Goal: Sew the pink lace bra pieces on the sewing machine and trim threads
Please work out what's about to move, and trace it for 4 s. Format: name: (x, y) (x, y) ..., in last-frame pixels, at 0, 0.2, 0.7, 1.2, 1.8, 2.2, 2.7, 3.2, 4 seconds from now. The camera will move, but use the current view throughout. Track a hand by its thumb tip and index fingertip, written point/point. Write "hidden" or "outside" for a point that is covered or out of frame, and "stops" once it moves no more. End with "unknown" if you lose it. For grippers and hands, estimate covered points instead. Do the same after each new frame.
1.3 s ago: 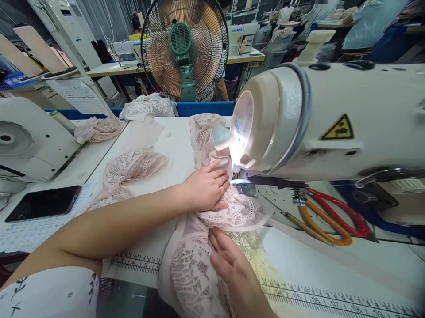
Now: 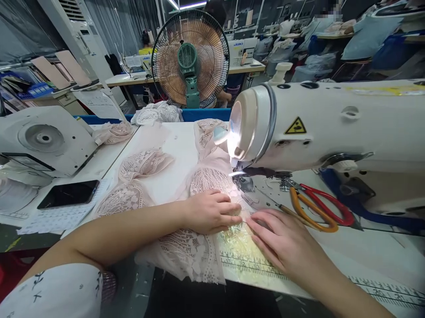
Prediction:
pink lace bra: (203, 221) (199, 215) (197, 200) (195, 187) (198, 179) (206, 198) (212, 203) (212, 202) (214, 206)
left hand: (229, 228)/(240, 221) (226, 218)/(238, 213) (220, 193)/(231, 195) (222, 179)/(228, 181) (211, 200)/(208, 199) (223, 178)/(215, 179) (220, 193)/(229, 187) (212, 192)/(227, 187) (226, 199)/(231, 194)
right hand: (256, 231)/(247, 222) (253, 222)/(246, 215) (244, 205)/(240, 197) (242, 202)/(240, 194) (251, 216)/(245, 217) (223, 237)/(212, 218) (240, 222)/(234, 210) (241, 220)/(232, 211) (243, 219)/(232, 209)

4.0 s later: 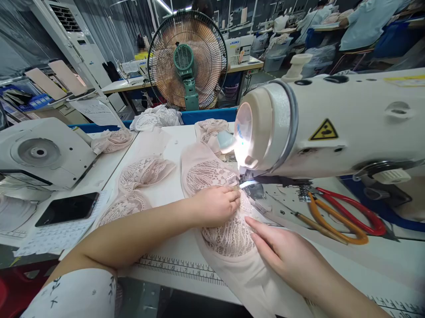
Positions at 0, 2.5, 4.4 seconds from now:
pink lace bra: (222, 216) (226, 183) (228, 174)
left hand: (235, 209)/(239, 202) (211, 188)/(213, 165) (240, 246)/(248, 236)
right hand: (256, 232)/(243, 220) (256, 224)/(244, 202) (288, 246)/(263, 241)

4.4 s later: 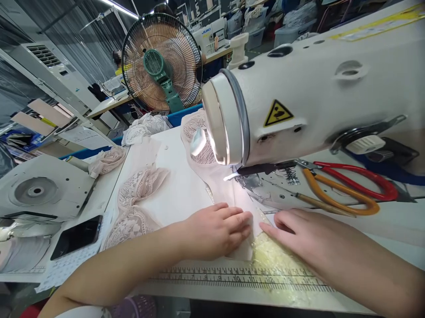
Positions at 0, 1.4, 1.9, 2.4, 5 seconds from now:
pink lace bra: (216, 172) (199, 146) (188, 142) (188, 157) (188, 157)
pink lace bra: (135, 203) (135, 203) (135, 203) (132, 224) hidden
left hand: (241, 244)/(249, 230) (220, 191)/(229, 186) (203, 173)/(210, 158) (121, 233)/(115, 231) unknown

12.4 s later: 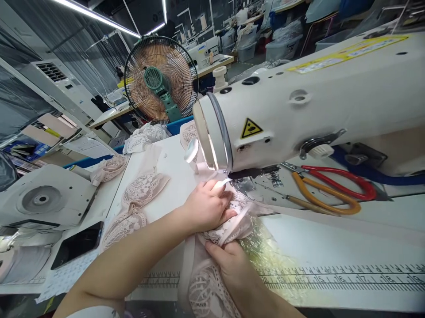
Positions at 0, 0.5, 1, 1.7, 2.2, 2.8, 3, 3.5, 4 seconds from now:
pink lace bra: (214, 234) (212, 227) (210, 245) (209, 240) (207, 223) (204, 207) (203, 207) (202, 212) (214, 215)
left hand: (237, 214)/(229, 196) (233, 212)/(224, 186) (222, 239)/(236, 231) (231, 226)/(241, 224) (224, 205)/(236, 206) (221, 189)/(229, 190) (218, 188)/(226, 186) (225, 204)/(222, 208) (214, 208)/(224, 199)
right hand: (201, 234)/(201, 225) (200, 222)/(196, 211) (270, 235)/(255, 220) (260, 232)/(256, 229) (249, 214)/(248, 209) (248, 210)/(242, 200) (247, 211)/(242, 200) (256, 236)/(243, 209) (248, 228)/(236, 221)

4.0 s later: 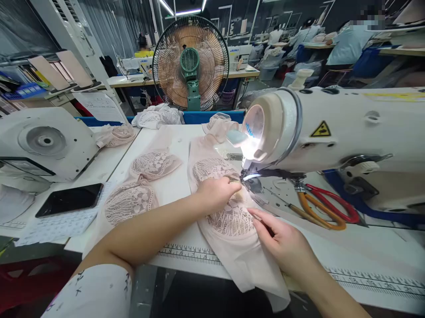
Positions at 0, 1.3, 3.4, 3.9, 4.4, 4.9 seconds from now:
pink lace bra: (222, 203) (226, 194) (225, 170) (223, 168) (221, 160) (217, 157)
left hand: (223, 197)/(233, 192) (232, 186)/(233, 183) (215, 169)/(215, 156) (263, 260)/(256, 238) (238, 226)/(241, 220) (228, 209)/(234, 214)
right hand: (258, 219)/(245, 212) (256, 206)/(247, 202) (253, 204)/(254, 213) (308, 275)/(275, 259) (283, 249)/(262, 240) (271, 231)/(252, 218)

